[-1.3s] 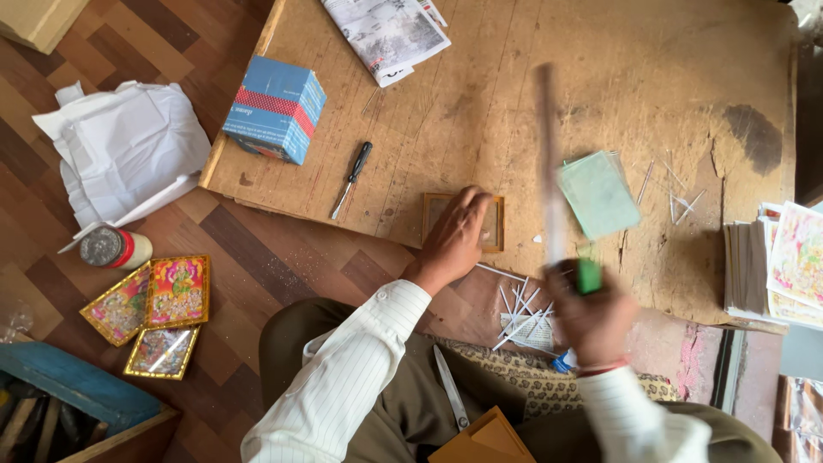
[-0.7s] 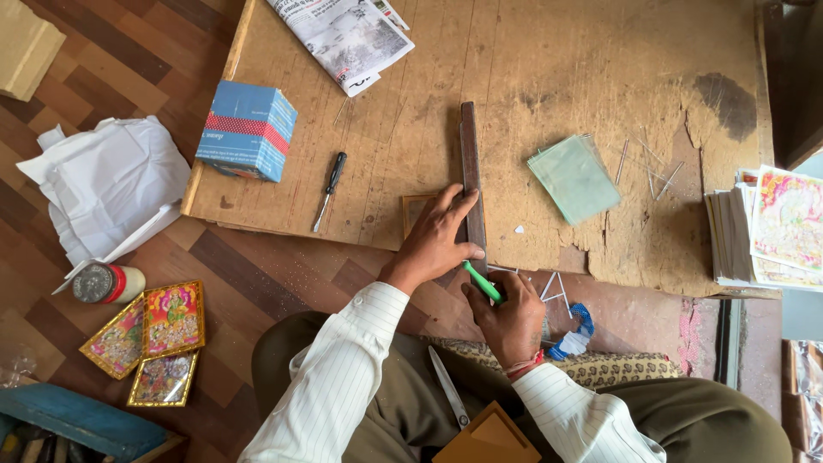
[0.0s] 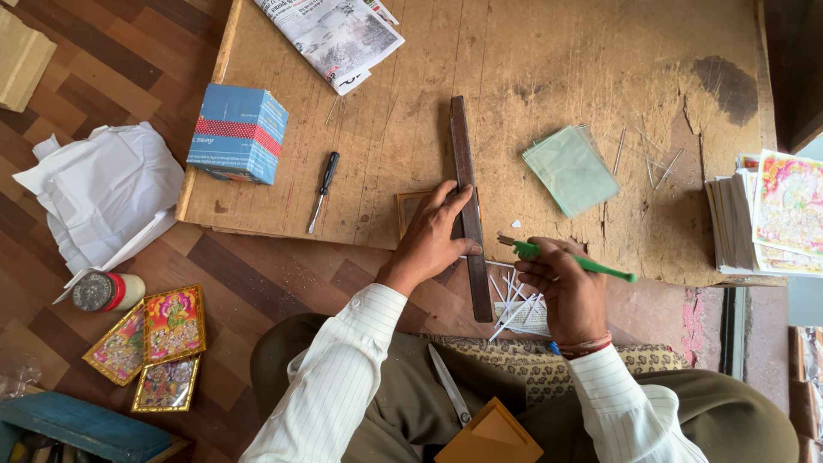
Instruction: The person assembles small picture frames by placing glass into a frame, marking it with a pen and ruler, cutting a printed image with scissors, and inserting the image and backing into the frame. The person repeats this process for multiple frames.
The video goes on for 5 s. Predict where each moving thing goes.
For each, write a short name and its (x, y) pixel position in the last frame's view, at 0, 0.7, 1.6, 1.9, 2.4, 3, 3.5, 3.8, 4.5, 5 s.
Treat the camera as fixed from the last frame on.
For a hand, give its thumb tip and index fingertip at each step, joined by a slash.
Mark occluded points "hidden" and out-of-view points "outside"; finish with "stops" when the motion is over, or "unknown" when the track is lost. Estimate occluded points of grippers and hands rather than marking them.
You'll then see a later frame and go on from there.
dark wooden ruler: (471, 208) (467, 208) (463, 207) (464, 209) (465, 209) (501, 195) (501, 173) stops
green pen-shaped glass cutter: (566, 258) (512, 264) (505, 197) (502, 184) (512, 256) (518, 261) (555, 239) (554, 246) (587, 218) (532, 238)
small clear glass pane: hidden hidden hidden hidden hidden (445, 215) (467, 216) (472, 220) (444, 218) (458, 225)
left hand: (479, 255)/(467, 186) (476, 248)/(468, 185) (481, 252)/(470, 185) (480, 253)/(469, 186) (477, 249)/(468, 186) (460, 243)/(457, 182) (473, 246)/(474, 174) (479, 254)/(486, 183) (454, 241)/(461, 188) (445, 231)/(481, 197)
right hand: (550, 248)/(535, 240) (496, 257)/(497, 238) (488, 192)/(488, 185) (485, 185)/(485, 184) (500, 251)/(495, 246) (500, 261)/(513, 242) (514, 240)/(510, 241) (524, 243)/(516, 252) (550, 226)/(552, 217) (508, 240)/(522, 213)

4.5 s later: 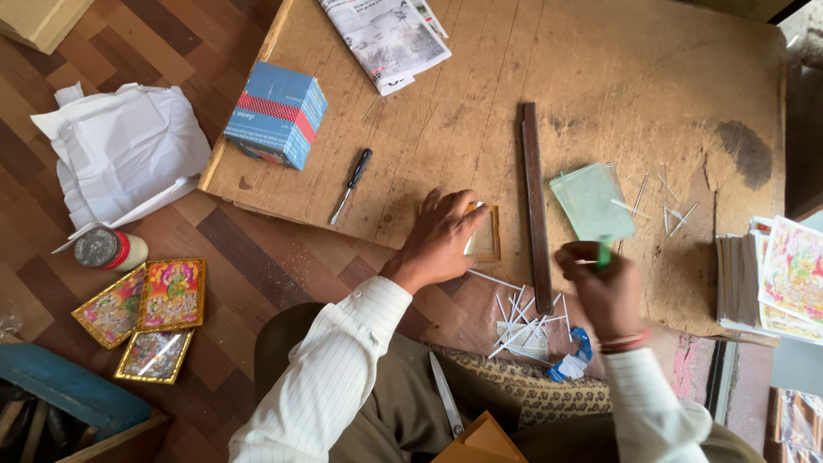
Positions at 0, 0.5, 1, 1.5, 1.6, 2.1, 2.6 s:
green pen-shaped glass cutter: (603, 255) (547, 265) (508, 268) (511, 254) (519, 250) (588, 253) (570, 269)
small orange picture frame: (462, 233) (471, 242) (465, 235) (477, 237) (481, 240) (481, 246) (476, 234)
small clear glass pane: (465, 233) (476, 242) (469, 233) (483, 237) (487, 237) (490, 244) (482, 229)
left hand: (471, 256)/(486, 207) (462, 245)/(503, 218) (439, 227)/(427, 188) (461, 237)/(453, 214) (462, 239)/(454, 216) (456, 230)/(452, 210) (454, 221)/(454, 210)
right hand: (566, 257)/(569, 248) (525, 264)/(541, 240) (489, 267)/(503, 236) (498, 259)/(514, 238) (506, 254)/(517, 235) (549, 248)/(549, 231) (534, 262)/(535, 245)

